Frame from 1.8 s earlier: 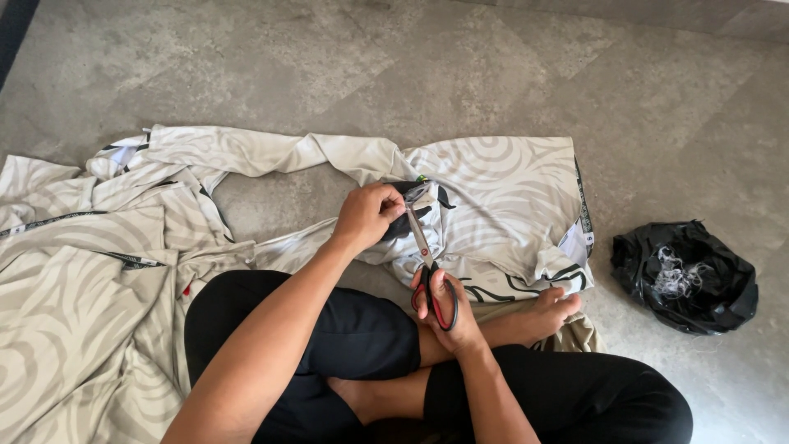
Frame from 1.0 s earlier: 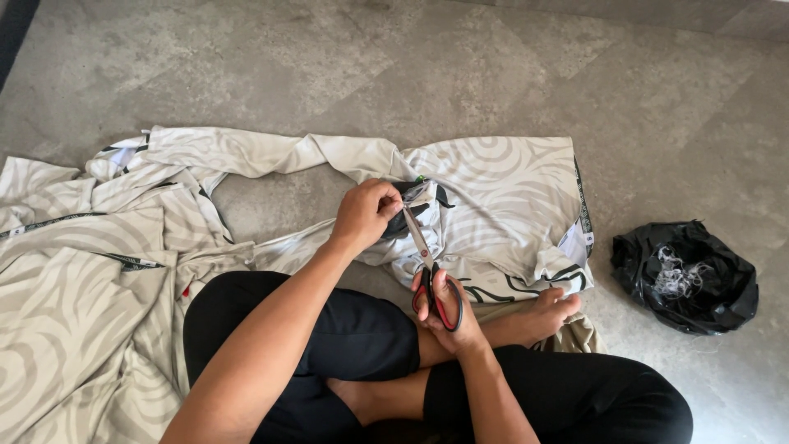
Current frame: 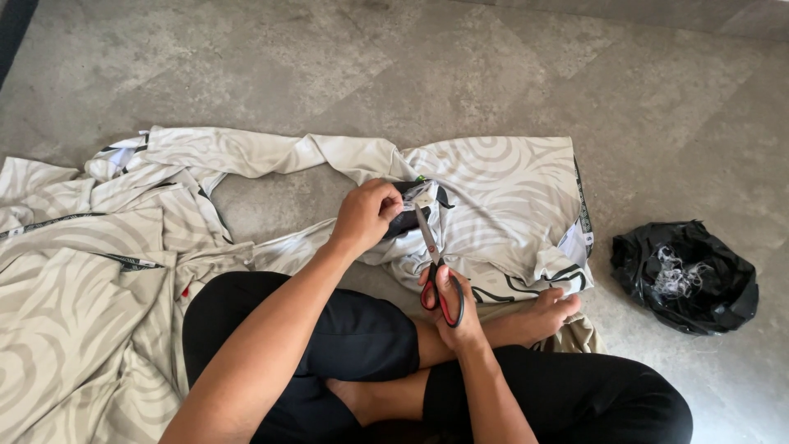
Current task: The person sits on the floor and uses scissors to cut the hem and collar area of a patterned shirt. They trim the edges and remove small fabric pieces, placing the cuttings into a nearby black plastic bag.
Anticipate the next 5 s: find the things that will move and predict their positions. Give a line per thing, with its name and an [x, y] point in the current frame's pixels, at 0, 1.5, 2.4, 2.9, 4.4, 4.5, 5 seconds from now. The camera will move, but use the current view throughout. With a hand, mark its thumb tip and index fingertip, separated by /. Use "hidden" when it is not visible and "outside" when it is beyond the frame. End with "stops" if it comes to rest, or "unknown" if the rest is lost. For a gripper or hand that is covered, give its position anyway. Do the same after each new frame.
red and black scissors: [434, 255] [422, 260] [479, 272] [702, 283] [526, 240] [493, 246] [463, 238]
left hand: [402, 208]/[398, 205] [396, 198]/[396, 196] [406, 215]/[406, 214] [565, 248]/[564, 244] [392, 239]/[393, 196] [375, 242]/[375, 201] [368, 202]/[347, 188]
right hand: [444, 263]/[419, 280] [442, 265]/[411, 288] [457, 276]/[453, 286] [691, 268]/[665, 259] [503, 258]/[522, 235] [475, 265]/[489, 243] [441, 243]/[456, 224]

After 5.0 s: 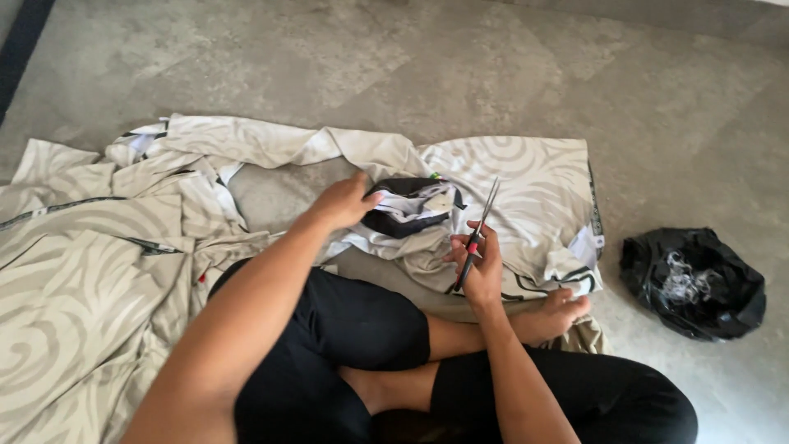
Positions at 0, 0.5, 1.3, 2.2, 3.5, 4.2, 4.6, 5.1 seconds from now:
red and black scissors: [476, 237] [445, 245] [430, 240] [447, 219] [462, 238] [443, 221] [464, 239] [472, 212]
left hand: [384, 197]/[362, 182] [378, 189]/[366, 171] [383, 208]/[399, 200] [384, 190]/[381, 190] [405, 197]/[403, 189] [391, 196]/[388, 187] [384, 188]/[382, 172] [387, 195]/[391, 174]
right hand: [454, 241]/[469, 223] [432, 257]/[450, 224] [436, 261]/[456, 221] [440, 231]/[475, 203] [450, 224]/[477, 209] [440, 235]/[466, 207] [457, 223]/[478, 206] [462, 236]/[495, 205]

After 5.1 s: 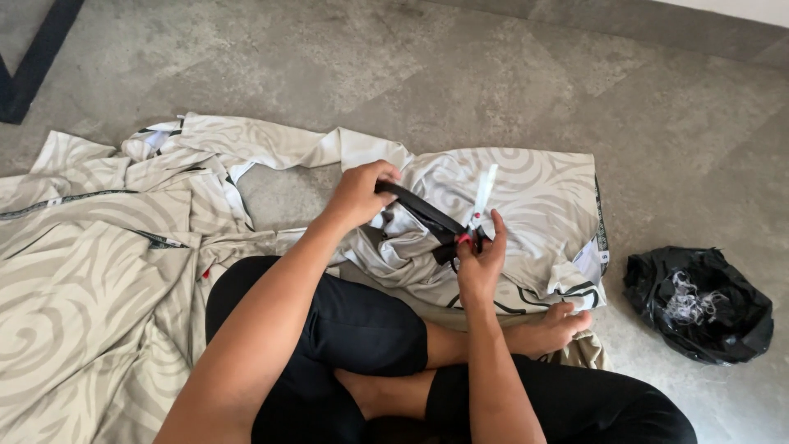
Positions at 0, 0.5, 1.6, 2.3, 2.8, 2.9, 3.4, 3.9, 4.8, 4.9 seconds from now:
red and black scissors: [476, 221] [490, 225] [504, 222] [432, 235] [447, 228] [444, 230] [450, 227] [487, 229] [467, 226] [471, 222]
left hand: [392, 200]/[396, 180] [379, 190]/[384, 176] [411, 213]/[410, 206] [413, 236]/[420, 224] [410, 230]/[415, 218] [411, 220]/[416, 211] [412, 228]/[418, 205] [398, 198]/[409, 194] [396, 193]/[397, 182] [394, 189]/[396, 178]
right hand: [464, 245]/[499, 215] [476, 241]/[501, 216] [489, 239]/[504, 224] [425, 248]/[443, 235] [436, 243]/[453, 233] [434, 245]/[451, 233] [443, 249]/[458, 232] [477, 242]/[496, 234] [462, 244]/[474, 234] [462, 239]/[475, 231]

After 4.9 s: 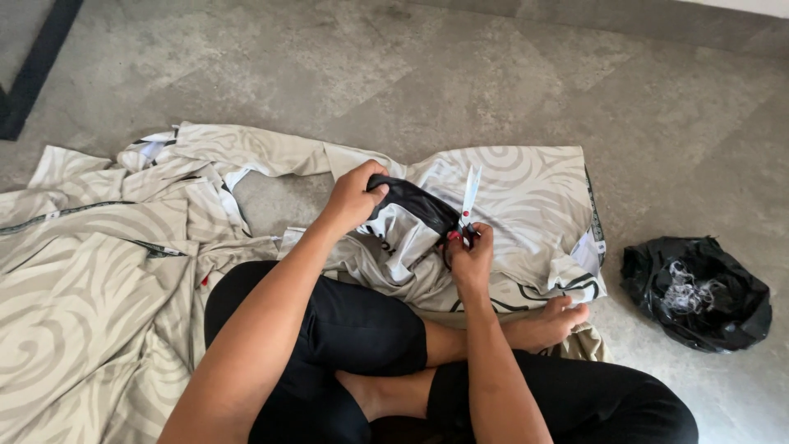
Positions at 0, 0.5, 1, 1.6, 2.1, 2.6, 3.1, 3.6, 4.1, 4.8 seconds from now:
red and black scissors: [465, 218] [478, 225] [467, 227] [445, 246] [444, 240] [457, 221] [443, 223] [416, 239] [420, 238] [465, 224]
left hand: [386, 188]/[388, 177] [359, 182]/[368, 180] [352, 192]/[350, 171] [406, 218]/[409, 214] [398, 238]/[395, 231] [396, 241]/[396, 219] [395, 248]/[394, 232] [410, 250]/[398, 240] [407, 233]/[401, 229] [401, 231]/[396, 222]
right hand: [456, 236]/[469, 227] [467, 238]/[482, 226] [463, 243]/[479, 229] [438, 253]/[443, 242] [441, 247]/[445, 235] [446, 244]/[448, 233] [431, 245]/[444, 233] [414, 253]/[425, 238] [421, 248]/[430, 237] [450, 250]/[456, 232]

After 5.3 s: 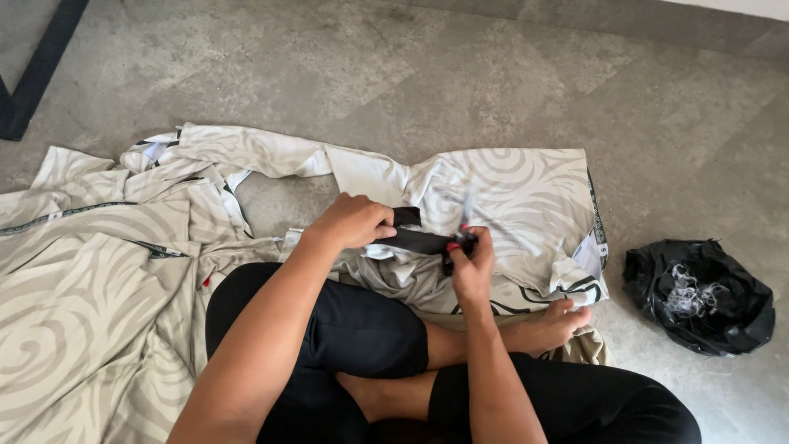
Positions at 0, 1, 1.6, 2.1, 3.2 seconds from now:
red and black scissors: [464, 232] [499, 238] [475, 235] [469, 228] [457, 234]
left hand: [390, 233]/[385, 233] [378, 221]/[395, 208] [393, 223]/[407, 207] [375, 205]/[381, 182] [398, 225]/[396, 218]
right hand: [455, 249]/[464, 235] [482, 250]/[498, 238] [461, 243]/[482, 235] [460, 249]/[466, 236] [457, 249]/[465, 239]

